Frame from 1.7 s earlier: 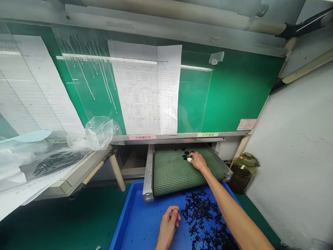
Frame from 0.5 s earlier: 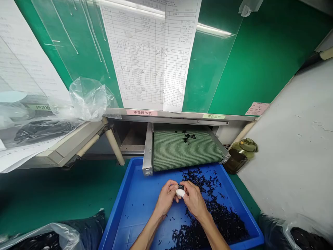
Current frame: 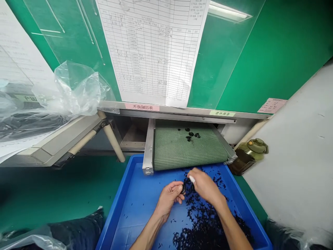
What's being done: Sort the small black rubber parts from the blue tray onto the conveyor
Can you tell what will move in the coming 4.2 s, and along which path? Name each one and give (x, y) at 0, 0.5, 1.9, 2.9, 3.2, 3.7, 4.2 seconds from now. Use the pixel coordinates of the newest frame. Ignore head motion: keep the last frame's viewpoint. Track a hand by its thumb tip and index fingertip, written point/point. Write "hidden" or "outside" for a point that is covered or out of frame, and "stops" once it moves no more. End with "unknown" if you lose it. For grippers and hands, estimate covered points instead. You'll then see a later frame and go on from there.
round black rubber part: (183, 188) (175, 189) (180, 187) (174, 192) (179, 198) (186, 194) hidden
round black rubber part: hidden hidden (192, 143) (199, 150) (184, 192) (187, 195) hidden
left hand: (183, 185)/(182, 185) (178, 183)/(175, 186) (179, 185)/(181, 184) (176, 182)/(176, 185) (183, 186)/(185, 190) (187, 190)/(185, 195) (189, 199)/(187, 206)
right hand: (196, 179)/(188, 179) (191, 136)/(186, 135) (198, 168)/(190, 168) (204, 153)/(198, 147) (189, 190)/(183, 188) (192, 200)/(186, 194) (193, 203)/(190, 201)

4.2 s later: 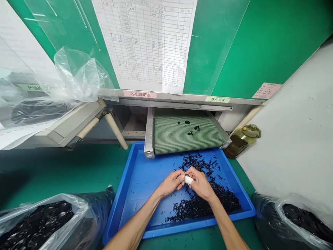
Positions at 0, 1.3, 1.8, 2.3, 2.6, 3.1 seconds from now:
clear plastic bag of black parts: (293, 224) (293, 224) (293, 224) (293, 224) (296, 241) (297, 249)
left hand: (185, 176)/(183, 182) (169, 224)/(169, 216) outside (301, 214)/(277, 196) (318, 222)/(312, 217) outside
right hand: (189, 180)/(186, 178) outside unknown

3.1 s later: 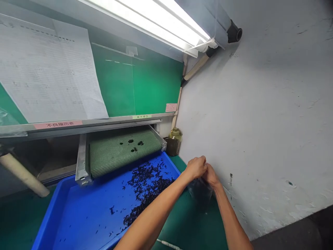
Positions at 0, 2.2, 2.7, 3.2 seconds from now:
clear plastic bag of black parts: (200, 190) hidden outside outside

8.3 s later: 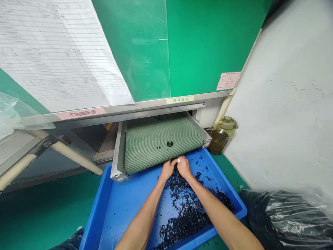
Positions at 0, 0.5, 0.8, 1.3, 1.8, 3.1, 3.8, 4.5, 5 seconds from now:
left hand: (176, 160)/(177, 158) (157, 183)/(157, 180) (166, 181)/(170, 180) (162, 173)/(165, 170) (171, 199)/(174, 195) (174, 181)/(174, 186) (162, 184)/(163, 182) (154, 199)/(152, 194) (144, 248)/(148, 235)

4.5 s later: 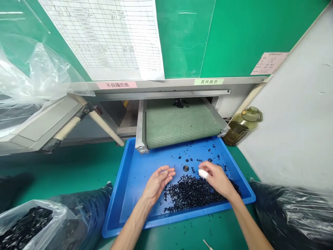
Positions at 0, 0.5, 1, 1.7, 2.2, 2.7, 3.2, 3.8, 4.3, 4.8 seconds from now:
thin white-handled metal tool: (208, 246) outside outside (187, 227) (191, 220) (207, 182) (193, 168) (189, 181) (187, 191) (190, 200)
small black rubber ring: hidden (165, 203) (165, 213) (166, 212) (169, 202) (165, 188) hidden hidden hidden hidden
small black rubber cap: hidden hidden hidden hidden hidden hidden (182, 166) (172, 179) (169, 186) (166, 194)
left hand: (169, 171)/(167, 168) (165, 203)/(167, 196) (164, 220)/(162, 211) (165, 215)/(166, 208) (168, 204)/(167, 201) (168, 188)/(166, 184) (173, 174)/(176, 174) (170, 179)/(174, 177) (167, 186)/(172, 183) (163, 193)/(170, 190)

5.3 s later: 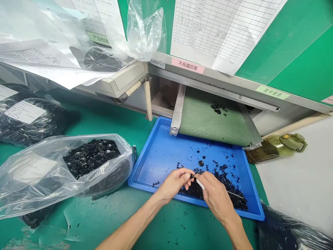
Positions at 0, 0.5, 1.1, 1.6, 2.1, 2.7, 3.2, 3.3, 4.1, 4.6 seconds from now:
thin white-handled metal tool: (213, 185) (212, 189) (220, 169) (212, 177) (215, 186) (215, 184) (202, 182) (202, 180) (207, 175) (208, 176)
small black rubber cap: (192, 176) (192, 173) (187, 164) hidden hidden hidden hidden hidden hidden hidden
small black rubber cap: hidden hidden (205, 156) (194, 166) (196, 170) (196, 172) (197, 170) (194, 167) (195, 162) (194, 163)
left hand: (192, 174)/(195, 175) (192, 172)/(194, 172) (188, 162)/(188, 161) (195, 165)/(195, 167) (196, 170)/(196, 169) (196, 170)/(196, 170) (198, 169)/(195, 168) (196, 166)/(193, 166) (195, 164)/(194, 160) (195, 163)/(195, 163)
right hand: (207, 184)/(194, 177) (202, 182)/(192, 176) (212, 161)/(205, 154) (201, 171)/(191, 167) (208, 184)/(197, 173) (207, 184)/(195, 174) (201, 178)/(194, 174) (203, 175)/(196, 169) (198, 167)/(195, 162) (207, 174)/(198, 162)

